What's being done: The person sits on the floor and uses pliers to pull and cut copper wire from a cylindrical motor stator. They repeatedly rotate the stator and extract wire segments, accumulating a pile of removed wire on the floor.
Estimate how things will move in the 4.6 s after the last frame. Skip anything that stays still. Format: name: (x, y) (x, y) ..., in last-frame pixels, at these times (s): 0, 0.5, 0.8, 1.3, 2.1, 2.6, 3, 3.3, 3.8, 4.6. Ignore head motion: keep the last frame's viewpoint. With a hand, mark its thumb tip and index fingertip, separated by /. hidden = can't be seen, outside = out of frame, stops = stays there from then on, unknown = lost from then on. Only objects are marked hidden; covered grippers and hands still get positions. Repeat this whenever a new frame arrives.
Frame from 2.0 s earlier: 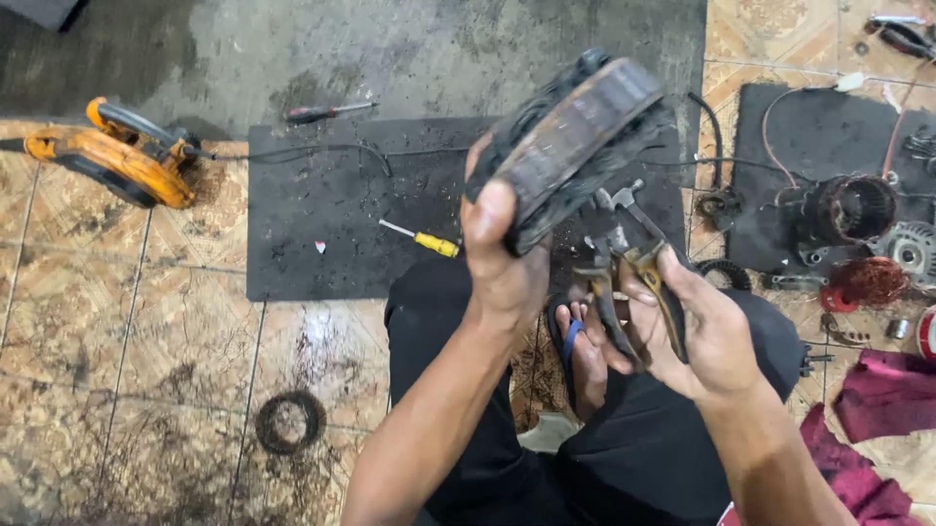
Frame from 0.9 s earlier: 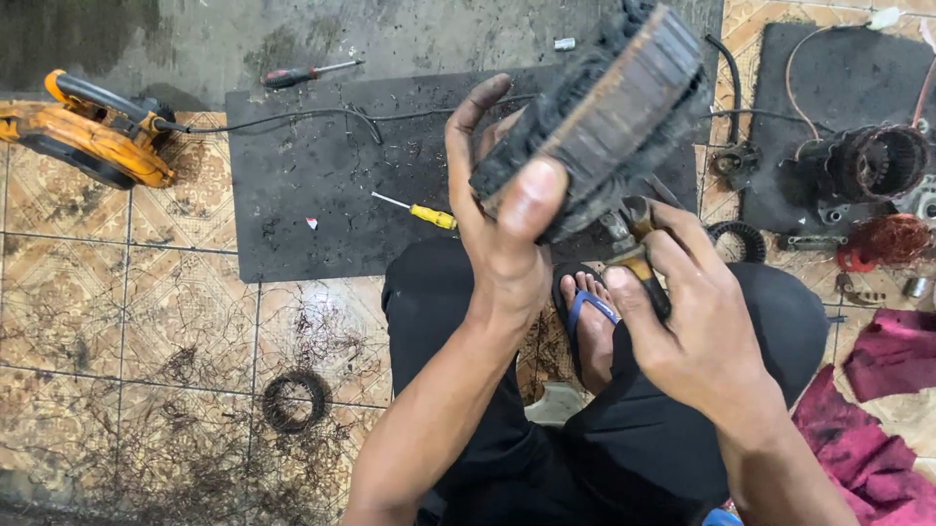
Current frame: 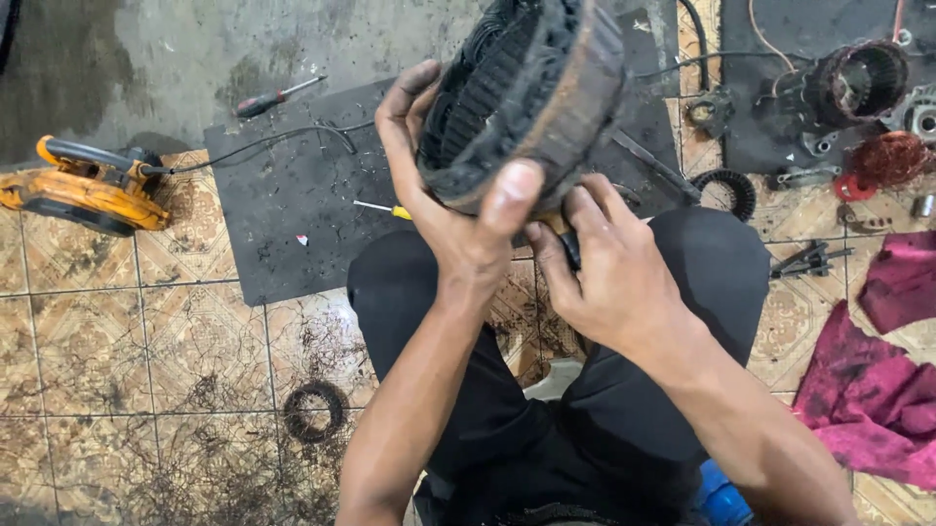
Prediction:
large dark motor stator: (524, 99) (503, 122) (455, 107) (447, 89) (491, 67) (500, 61) (504, 66) (480, 70) (414, 47) (413, 61)
large yellow and black pliers: (559, 231) (557, 205) (556, 200) (565, 208) (557, 196) (545, 168) (531, 165) (531, 152) (543, 179) (547, 180)
left hand: (516, 182)/(433, 74) (452, 172)/(428, 65) (339, 156)/(425, 80) (327, 135)/(411, 72) (433, 146)/(444, 106) (433, 115)/(492, 100) (450, 135)/(438, 37) (390, 116)/(444, 64) (302, 89)/(431, 11) (359, 122)/(381, 52)
right hand: (538, 230)/(557, 216) (552, 218)/(558, 243) (580, 197)/(537, 214) (602, 214)/(544, 227) (543, 218)/(564, 206) (538, 196)/(568, 152) (513, 178)/(540, 164) (536, 170)/(542, 186) (558, 159)/(572, 214) (543, 212)/(568, 209)

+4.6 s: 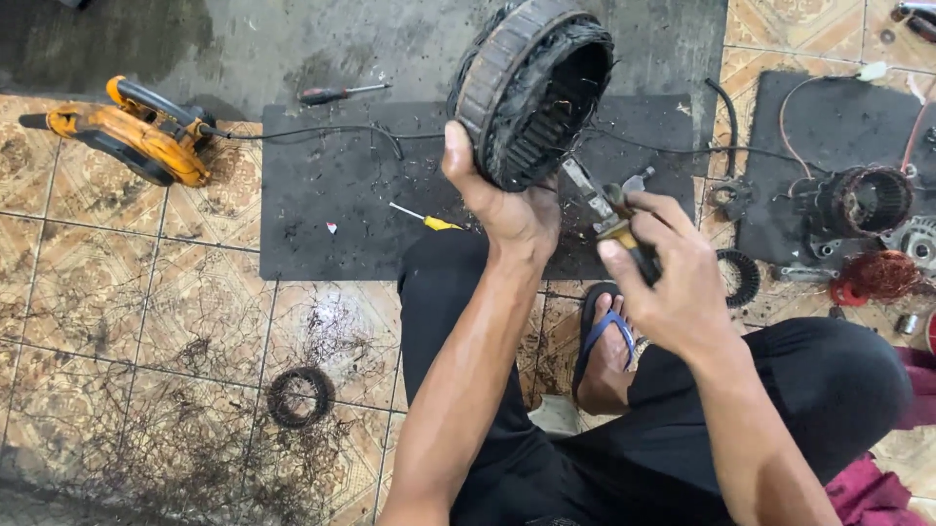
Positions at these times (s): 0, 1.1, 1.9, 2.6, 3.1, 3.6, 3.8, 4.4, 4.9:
large dark motor stator: (529, 94) (602, 111) (578, 73) (564, 93) (565, 95) (583, 107) (612, 124) (577, 121) (639, 133)
large yellow and black pliers: (614, 219) (618, 222) (634, 213) (612, 222) (610, 221) (605, 225) (616, 225) (612, 221) (626, 215)
left hand: (474, 133)/(498, 80) (551, 151)/(525, 67) (489, 90)/(542, 58) (483, 114)/(534, 83) (479, 114)/(536, 82) (494, 123)/(548, 99) (515, 138)/(573, 114) (497, 137)/(557, 110) (546, 128)/(596, 125)
right hand: (606, 245)/(625, 248) (586, 234)/(618, 239) (644, 217)/(631, 260) (588, 241)/(622, 246) (583, 252)/(620, 252) (589, 236)/(616, 259) (620, 218)/(631, 276) (656, 174)/(639, 253) (627, 225)/(629, 258)

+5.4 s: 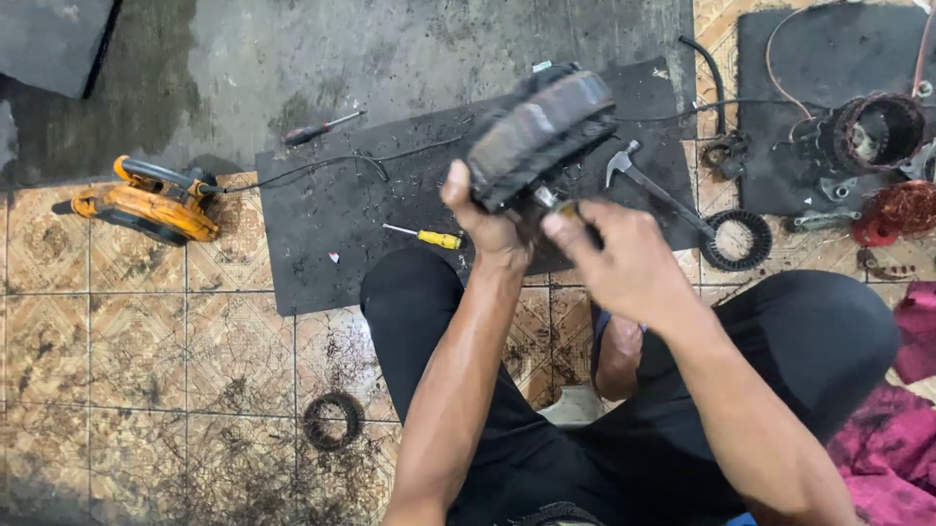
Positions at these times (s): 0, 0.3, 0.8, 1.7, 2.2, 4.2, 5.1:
large dark motor stator: (538, 134) (514, 136) (528, 129) (540, 156) (480, 149) (612, 215) (495, 126)
large yellow and black pliers: (563, 212) (548, 216) (556, 214) (555, 218) (664, 243) hidden (740, 180)
left hand: (448, 149)/(502, 140) (443, 143)/(499, 129) (438, 153)/(493, 128) (441, 159)/(495, 141) (385, 177)/(506, 99) (550, 328)/(512, 134) (442, 196)/(463, 98)
right hand: (551, 217)/(576, 250) (552, 184)/(564, 243) (535, 233)/(566, 243) (550, 210)/(561, 264) (693, 265)/(671, 270) unknown

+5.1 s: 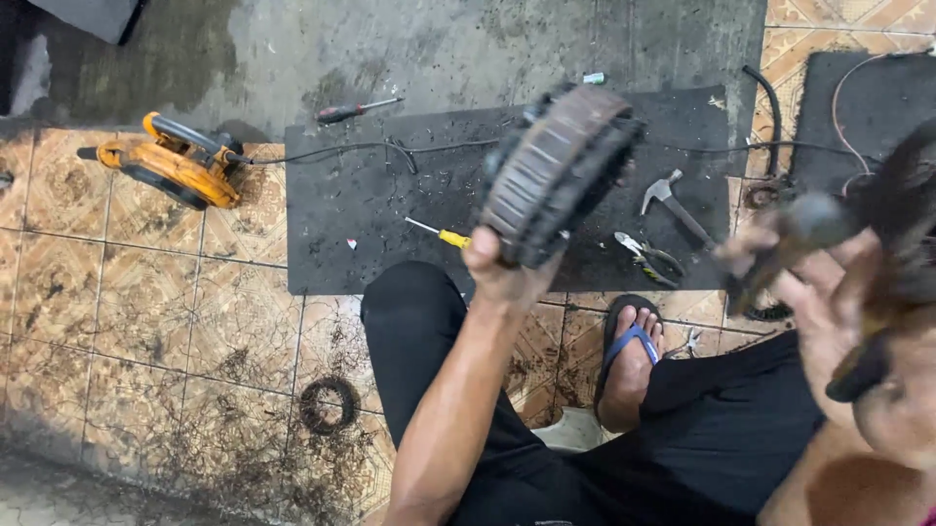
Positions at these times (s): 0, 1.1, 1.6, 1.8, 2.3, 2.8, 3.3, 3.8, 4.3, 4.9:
large dark motor stator: (560, 171) (582, 176) (565, 172) (575, 180) (583, 181) (550, 144) (575, 146) (568, 140) (568, 147) (578, 183)
large yellow and black pliers: (819, 270) (606, 253) (587, 239) (601, 238) (638, 256) (611, 246) (625, 235) (614, 239) (600, 242) (614, 257)
left hand: (492, 239)/(528, 132) (528, 229)/(584, 138) (496, 217)/(556, 142) (499, 217)/(562, 167) (472, 196)/(563, 153) (451, 175)/(522, 129) (503, 168)/(546, 149) (509, 155)/(545, 139) (504, 157)/(544, 139) (517, 187)/(547, 179)
right hand: (855, 262)/(793, 210) (606, 272)/(638, 245) (613, 248)/(619, 225) (610, 254)/(621, 249) (596, 274)/(616, 295) (562, 256)/(598, 276) (601, 248)/(623, 270) (600, 269)/(618, 245) (586, 266)/(613, 248) (585, 267)/(620, 298)

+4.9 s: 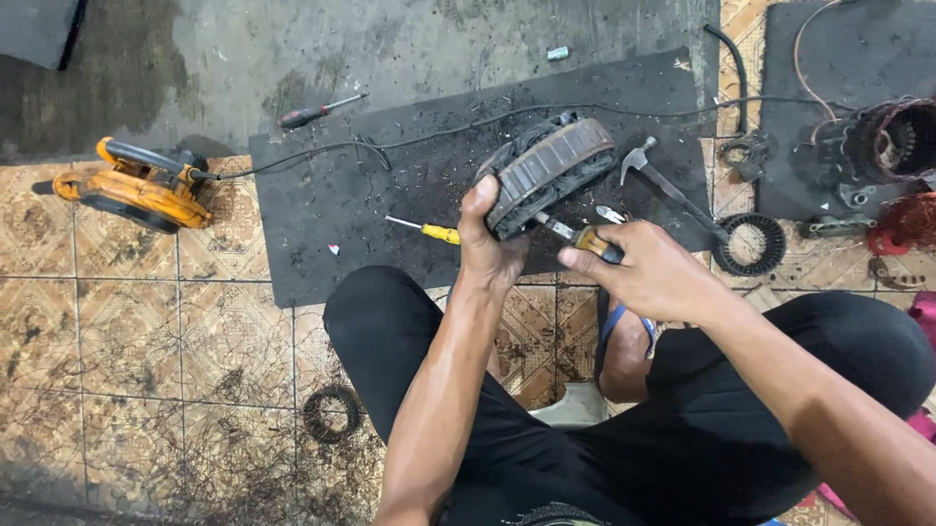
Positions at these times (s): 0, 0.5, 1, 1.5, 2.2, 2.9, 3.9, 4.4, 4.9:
large dark motor stator: (546, 171) (541, 159) (520, 169) (526, 181) (537, 181) (539, 172) (514, 148) (528, 150) (461, 178)
large yellow and black pliers: (589, 241) (587, 239) (571, 245) (570, 246) (577, 240) (576, 227) (571, 225) (571, 243) (548, 252)
left hand: (486, 182)/(515, 170) (475, 160)/(525, 142) (442, 170)/(509, 146) (459, 196)/(491, 173) (476, 199)/(501, 132) (480, 183)/(508, 165) (445, 145)/(492, 126) (460, 167)/(498, 144) (388, 192)/(441, 151)
right hand: (562, 254)/(599, 280) (576, 267)/(595, 237) (564, 270)/(582, 243) (546, 264)/(577, 274) (551, 243)/(569, 267) (548, 225)/(565, 245) (562, 231)/(573, 246) (554, 243)/(571, 272) (548, 271)/(559, 273)

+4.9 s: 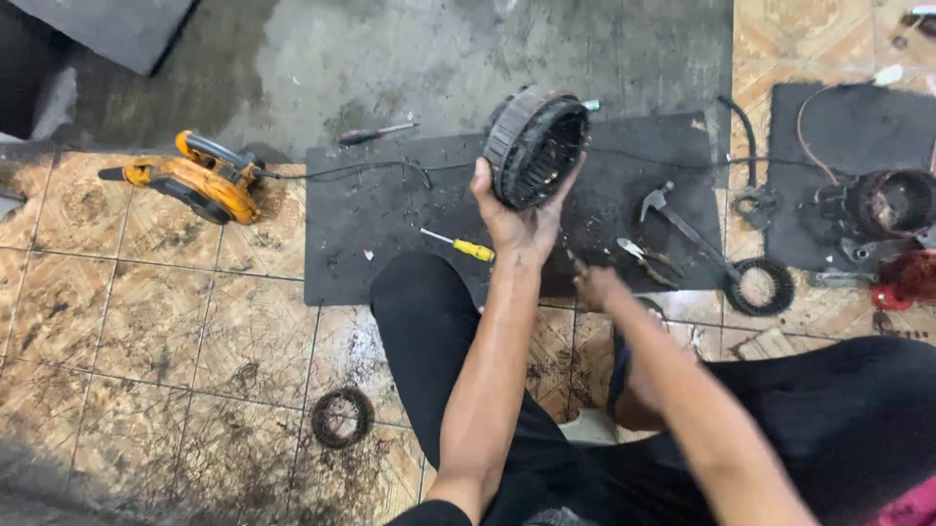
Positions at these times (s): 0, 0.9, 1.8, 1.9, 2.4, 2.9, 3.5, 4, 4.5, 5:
large dark motor stator: (537, 148) (606, 158) (595, 157) (585, 151) (555, 156) (556, 142) (556, 132) (542, 120) (538, 136) (549, 147)
large yellow and black pliers: (578, 264) (581, 290) (581, 290) (581, 290) (574, 282) (676, 223) (630, 225) (593, 203) (578, 201) (590, 194)
left hand: (476, 150)/(521, 126) (538, 162)/(591, 120) (532, 150)/(581, 120) (515, 140)/(570, 120) (486, 147)/(534, 124) (475, 148)/(546, 114) (477, 146)/(569, 101) (471, 132)/(554, 92) (466, 169)/(526, 111) (475, 189)/(565, 121)
right hand: (577, 281)/(586, 287) (568, 444)/(571, 450) (584, 390)/(566, 384) (572, 327)/(578, 325) (560, 303)/(576, 295) (690, 261)/(669, 252) (612, 257)/(637, 237) (584, 227)/(610, 227) (583, 179)/(612, 226) (583, 163)/(621, 215)

